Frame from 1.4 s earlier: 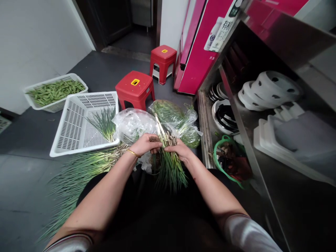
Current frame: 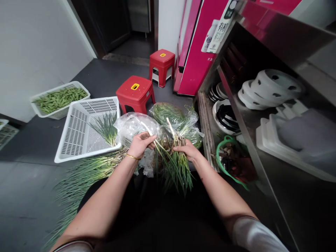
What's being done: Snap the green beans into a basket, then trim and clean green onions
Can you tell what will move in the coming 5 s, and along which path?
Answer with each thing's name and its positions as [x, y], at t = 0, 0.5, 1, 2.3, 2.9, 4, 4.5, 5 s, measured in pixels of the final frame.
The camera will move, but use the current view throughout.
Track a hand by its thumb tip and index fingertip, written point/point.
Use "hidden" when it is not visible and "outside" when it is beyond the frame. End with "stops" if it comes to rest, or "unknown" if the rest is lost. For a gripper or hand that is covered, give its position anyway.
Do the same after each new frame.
bunch of unpeeled green onions: [178, 159] [170, 160] [176, 163] [170, 163] [173, 161] [179, 163] [177, 163] [172, 162]
bunch of peeled green onions: hidden hidden hidden [142, 153] [151, 154] [137, 152] [144, 153] [149, 154]
left hand: [160, 138]/[155, 140] [163, 142]/[158, 142] [143, 130]/[139, 132] [156, 139]/[154, 139] [166, 146]/[159, 146] [148, 145]/[146, 145] [156, 142]/[154, 141] [162, 146]/[158, 147]
right hand: [172, 150]/[173, 146] [163, 155]/[162, 146] [171, 160]/[170, 152] [163, 157]/[163, 151] [165, 153]/[166, 149] [173, 160]/[173, 153] [171, 159]/[171, 151] [163, 158]/[164, 153]

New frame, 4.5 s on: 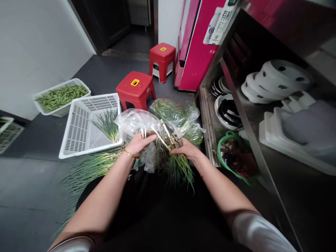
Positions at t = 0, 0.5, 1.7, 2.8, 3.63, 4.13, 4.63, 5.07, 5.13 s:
bunch of unpeeled green onions: [177, 157] [172, 156] [180, 159] [168, 155] [174, 149] [171, 152] [186, 157] [190, 156] [187, 156]
bunch of peeled green onions: [144, 148] [149, 148] [133, 143] [154, 155] [159, 153] [153, 150] [137, 146] [142, 144] [144, 145]
left hand: [156, 137]/[154, 136] [162, 141]/[157, 142] [144, 129]/[140, 134] [168, 153]/[162, 148] [169, 146]/[164, 149] [165, 139]/[160, 141] [150, 134]/[147, 134] [153, 133]/[151, 132] [159, 132]/[157, 132]
right hand: [171, 153]/[171, 146] [163, 152]/[164, 148] [172, 157]/[173, 153] [162, 143]/[164, 139] [168, 142]/[170, 137] [163, 145]/[166, 139] [178, 152]/[178, 148] [183, 149]/[184, 144] [178, 149]/[179, 145]

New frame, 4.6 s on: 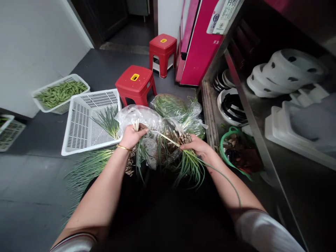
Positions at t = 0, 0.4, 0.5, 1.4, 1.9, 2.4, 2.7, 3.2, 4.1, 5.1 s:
bunch of unpeeled green onions: [188, 155] [192, 153] [189, 153] [178, 147] [182, 146] [177, 148] [175, 149] [200, 140] [178, 148] [193, 154]
bunch of peeled green onions: [138, 143] [143, 142] [145, 142] [156, 150] [151, 148] [158, 149] [157, 147] [147, 150] [150, 145] [156, 144]
left hand: [151, 131]/[147, 132] [154, 130]/[152, 129] [160, 129]/[158, 129] [169, 144]/[164, 146] [163, 134]/[163, 139] [170, 143]/[165, 145] [168, 139]/[163, 141] [156, 145]/[153, 144] [162, 137]/[159, 138] [169, 137]/[167, 137]
right hand: [180, 149]/[180, 145] [185, 146]/[185, 141] [180, 146]/[181, 141] [170, 139]/[171, 129] [174, 136]/[175, 131] [169, 135]/[172, 132] [166, 143]/[168, 136] [192, 125]/[194, 124] [170, 137]/[172, 131] [181, 153]/[183, 149]

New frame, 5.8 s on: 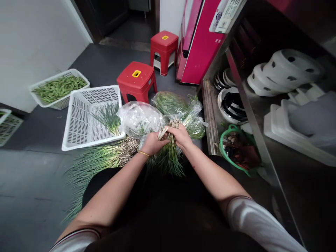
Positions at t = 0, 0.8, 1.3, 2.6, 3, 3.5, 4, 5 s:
bunch of unpeeled green onions: [173, 144] [177, 145] [197, 149] [176, 143] [178, 138] [177, 142] [178, 142] [179, 138]
bunch of peeled green onions: [157, 145] [156, 138] [140, 135] [141, 146] [165, 142] [153, 142] [155, 141] [158, 138]
left hand: [171, 142]/[167, 140] [169, 130]/[162, 134] [151, 127]/[146, 128] [157, 140]/[153, 140] [176, 138]/[171, 137] [168, 138]/[162, 137] unknown
right hand: [165, 127]/[168, 127] [166, 138]/[170, 136] [189, 144]/[190, 142] [168, 125]/[171, 129] [172, 119]/[174, 122] [169, 130]/[169, 128] [171, 130]/[170, 128] [176, 119]/[180, 122]

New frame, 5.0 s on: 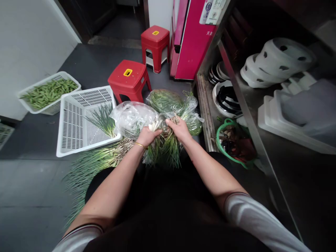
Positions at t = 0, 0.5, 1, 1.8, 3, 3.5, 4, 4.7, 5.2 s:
bunch of unpeeled green onions: [173, 137] [209, 126] [173, 138] [169, 143] [180, 134] [191, 130] [171, 135] [173, 136] [175, 137]
bunch of peeled green onions: [152, 139] [145, 139] [145, 139] [145, 139] [149, 145] [144, 148] [144, 145] stops
left hand: [162, 131]/[159, 133] [157, 130]/[153, 128] unknown
right hand: [168, 118]/[172, 120] [204, 109]/[209, 112] [165, 131]/[165, 126] [158, 137]/[159, 131] [170, 124]/[171, 124] [184, 120]/[184, 116] [161, 122]/[164, 120] [162, 122]/[165, 121] [165, 126]/[167, 123]

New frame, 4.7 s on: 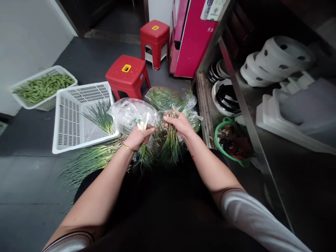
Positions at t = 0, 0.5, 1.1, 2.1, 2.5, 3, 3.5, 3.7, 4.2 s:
bunch of unpeeled green onions: [172, 133] [174, 134] [164, 141] [175, 141] [173, 141] [175, 144] [199, 137] [190, 138] [174, 143]
bunch of peeled green onions: [143, 141] [142, 141] [141, 137] [146, 135] [148, 137] [149, 142] [137, 139] [134, 139] [138, 132]
left hand: [159, 131]/[158, 132] [158, 133]/[152, 133] [155, 125]/[148, 127] [159, 125]/[156, 125] [161, 128]/[156, 131] [161, 138]/[159, 135] [145, 134]/[143, 132] [149, 131]/[143, 131] [148, 118]/[144, 123]
right hand: [162, 119]/[164, 118] [164, 123]/[166, 120] [152, 134]/[155, 134] [167, 136]/[167, 134] [163, 135]/[165, 134] [167, 137]/[167, 135] [211, 123]/[206, 129] [186, 127]/[186, 125] [163, 137]/[167, 137]

